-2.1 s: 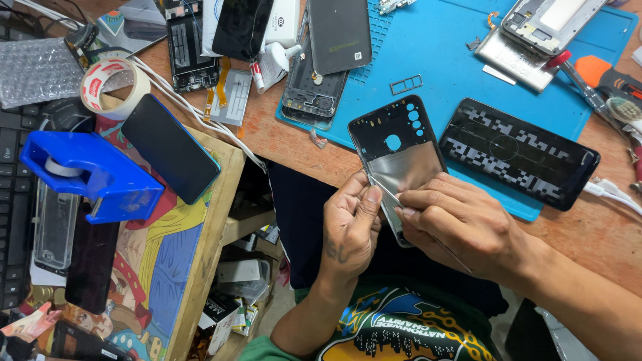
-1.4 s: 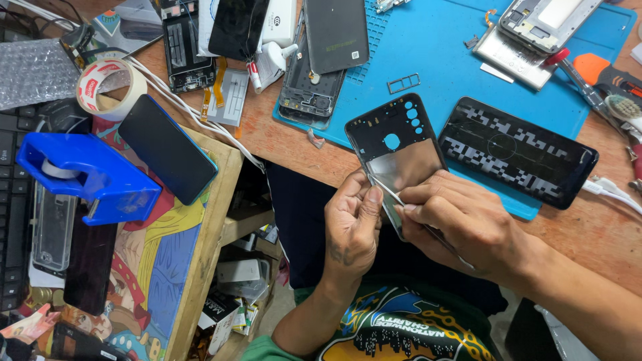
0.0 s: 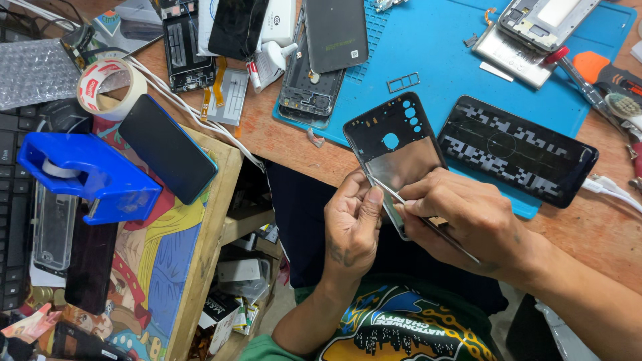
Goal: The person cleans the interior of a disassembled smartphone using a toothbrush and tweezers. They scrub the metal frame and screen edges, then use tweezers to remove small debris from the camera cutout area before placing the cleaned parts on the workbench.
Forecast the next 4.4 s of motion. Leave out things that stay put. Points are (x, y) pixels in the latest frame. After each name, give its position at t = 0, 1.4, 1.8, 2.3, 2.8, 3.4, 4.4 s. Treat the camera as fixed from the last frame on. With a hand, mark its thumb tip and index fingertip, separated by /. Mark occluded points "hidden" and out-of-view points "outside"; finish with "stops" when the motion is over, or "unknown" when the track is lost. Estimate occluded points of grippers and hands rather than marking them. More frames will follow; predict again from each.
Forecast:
black phone frame with silver plate: (398, 161) (415, 180) (416, 179) (417, 178) (415, 179) (416, 180) (392, 176)
metal tweezers: (424, 220) (437, 211) (436, 208) (435, 208) (435, 210) (435, 201) outside
left hand: (379, 188)/(386, 167) (390, 202)/(380, 161) (392, 200)/(380, 157) (390, 200)/(381, 158) (389, 199)/(384, 158) (390, 199)/(385, 160) (359, 171)/(380, 152)
right hand: (404, 216)/(422, 211) (406, 213)/(424, 207) (406, 209)/(428, 207) (406, 210)/(424, 204) (407, 212)/(423, 205) (406, 201)/(423, 196) (626, 270)/(636, 230)

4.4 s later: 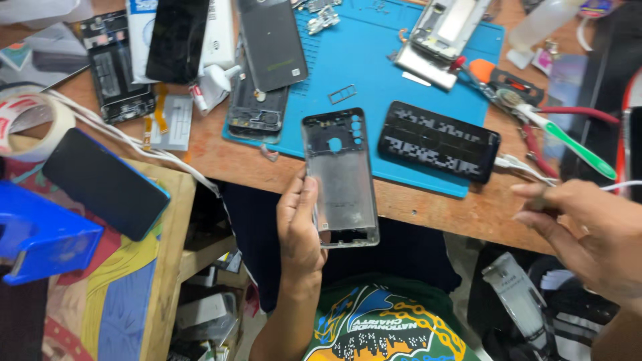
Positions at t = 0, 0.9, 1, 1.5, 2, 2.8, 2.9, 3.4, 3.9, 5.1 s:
black phone frame with silver plate: (340, 178) (339, 170) (340, 167) (340, 170) (333, 168) (329, 160) (323, 157) (330, 164) (316, 176) (328, 171)
metal tweezers: (537, 205) (522, 208) stops
white and green toothbrush: (560, 135) (510, 172) (504, 176) (332, 211) (355, 211) (357, 223) (375, 232) (380, 175) (389, 220) (349, 197)
left hand: (310, 178)/(326, 159) (307, 179)/(320, 155) (309, 184)/(316, 155) (310, 185)/(314, 152) (306, 186)/(307, 151) (302, 172)/(305, 139) (294, 171)/(297, 136) (297, 175)/(304, 139) (285, 184)/(290, 144) (295, 184)/(310, 147)

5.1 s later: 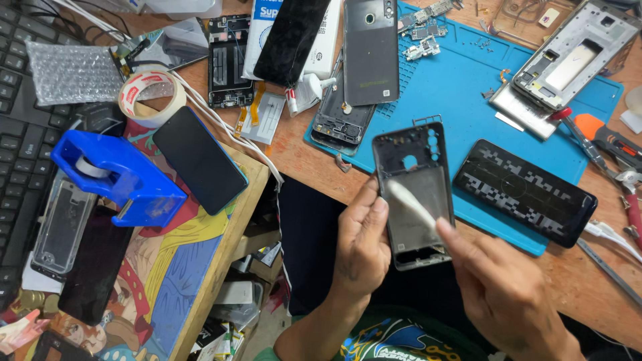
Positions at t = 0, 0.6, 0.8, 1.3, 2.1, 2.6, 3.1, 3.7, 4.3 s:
black phone frame with silver plate: (414, 197) (423, 213) (398, 200) (414, 220) (386, 196) (395, 202) (399, 196) (424, 217) (418, 191)
white and green toothbrush: (435, 227) (435, 211) (418, 244) (436, 192) (447, 250) (450, 224) (416, 260) (550, 261) (603, 265)
left hand: (380, 201)/(399, 170) (388, 216)/(394, 171) (365, 199)/(376, 161) (383, 216)/(391, 177) (361, 204)/(360, 165) (365, 211)/(362, 169) (366, 203)/(362, 166) (377, 224)/(374, 169) (381, 189)/(390, 159)
right hand: (451, 259)/(438, 222) (461, 247)/(447, 209) (440, 276)/(419, 236) (452, 224)/(437, 188) (455, 277)/(450, 239) (460, 253)/(453, 222) (437, 289)/(426, 251) (566, 292)/(571, 262) (600, 294)/(617, 273)

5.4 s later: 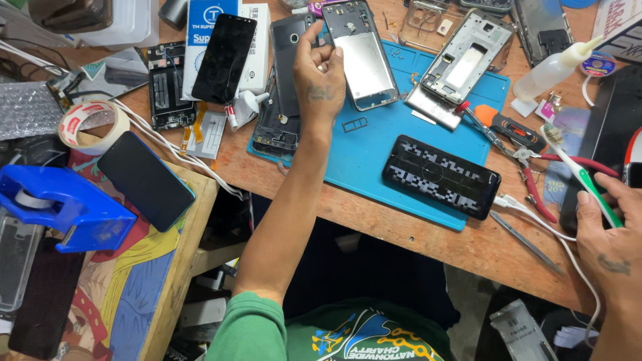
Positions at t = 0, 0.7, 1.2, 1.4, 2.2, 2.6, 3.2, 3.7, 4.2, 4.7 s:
black phone frame with silver plate: (361, 55) (362, 70) (364, 71) (366, 67) stops
white and green toothbrush: (584, 178) (560, 192) (514, 174) stops
black smartphone with cracked screen: (441, 176) (441, 176) (441, 176) (441, 176) (441, 176) (440, 176) (448, 170) (454, 167) (451, 168) (442, 175)
left hand: (339, 49)/(320, 22) (345, 62)/(320, 25) (353, 72)/(337, 33) (357, 72)/(340, 36) (359, 77)/(342, 48) (358, 73)/(344, 45) (369, 114)/(370, 98) (414, 182)/(396, 143) (358, 164)/(348, 141) (338, 174)/(335, 158)
right hand: (584, 199)/(598, 189) (556, 198)/(585, 180) (498, 214)/(515, 183) (475, 216)/(485, 173) (454, 222)/(465, 192) (453, 218)/(452, 170) (467, 206)/(465, 156) (475, 200)/(469, 154) (472, 203)/(472, 151) (454, 219)/(458, 151)

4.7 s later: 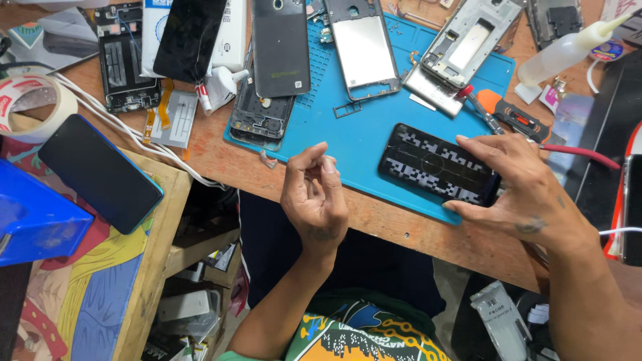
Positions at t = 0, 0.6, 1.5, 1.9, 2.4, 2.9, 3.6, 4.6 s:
left hand: (330, 164)/(326, 147) (348, 166)/(347, 153) (340, 156)/(334, 139) (346, 154)/(339, 137) (362, 139)/(369, 127) (351, 152)/(363, 140) (344, 149)/(355, 136) (347, 152)/(361, 135)
right hand: (451, 214)/(460, 142) (488, 207)/(526, 145) (456, 161)/(467, 148) (456, 163)/(467, 151) (515, 136)/(522, 128) (489, 86)/(497, 79) (419, 133)/(419, 120) (384, 168)/(386, 146)

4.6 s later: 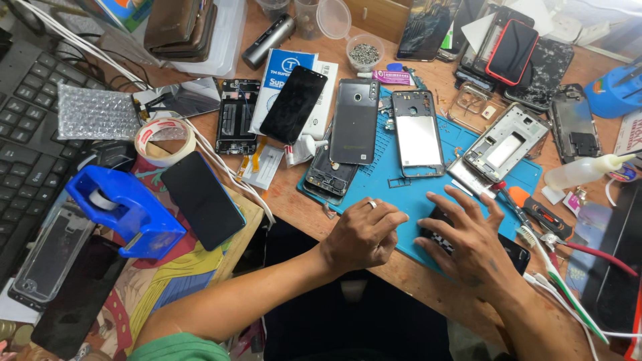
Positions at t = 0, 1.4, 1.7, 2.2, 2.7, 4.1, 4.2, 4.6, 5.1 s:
dark gray phone back cover: (355, 121) (355, 121) (354, 123) (353, 123) (410, 138) (419, 156) stops
left hand: (388, 227)/(403, 216) (379, 191)/(376, 169) (378, 144)/(342, 110) (370, 140)/(333, 108) (430, 154)/(386, 119) (356, 199)/(316, 159) (354, 201)/(313, 161) (350, 204)/(314, 167) (308, 188)/(319, 167)
right hand: (418, 247)/(421, 228) (429, 235)/(434, 223) (432, 233)/(437, 224) (446, 229)/(454, 222) (451, 225)/(456, 219) (449, 231)/(454, 224) stops

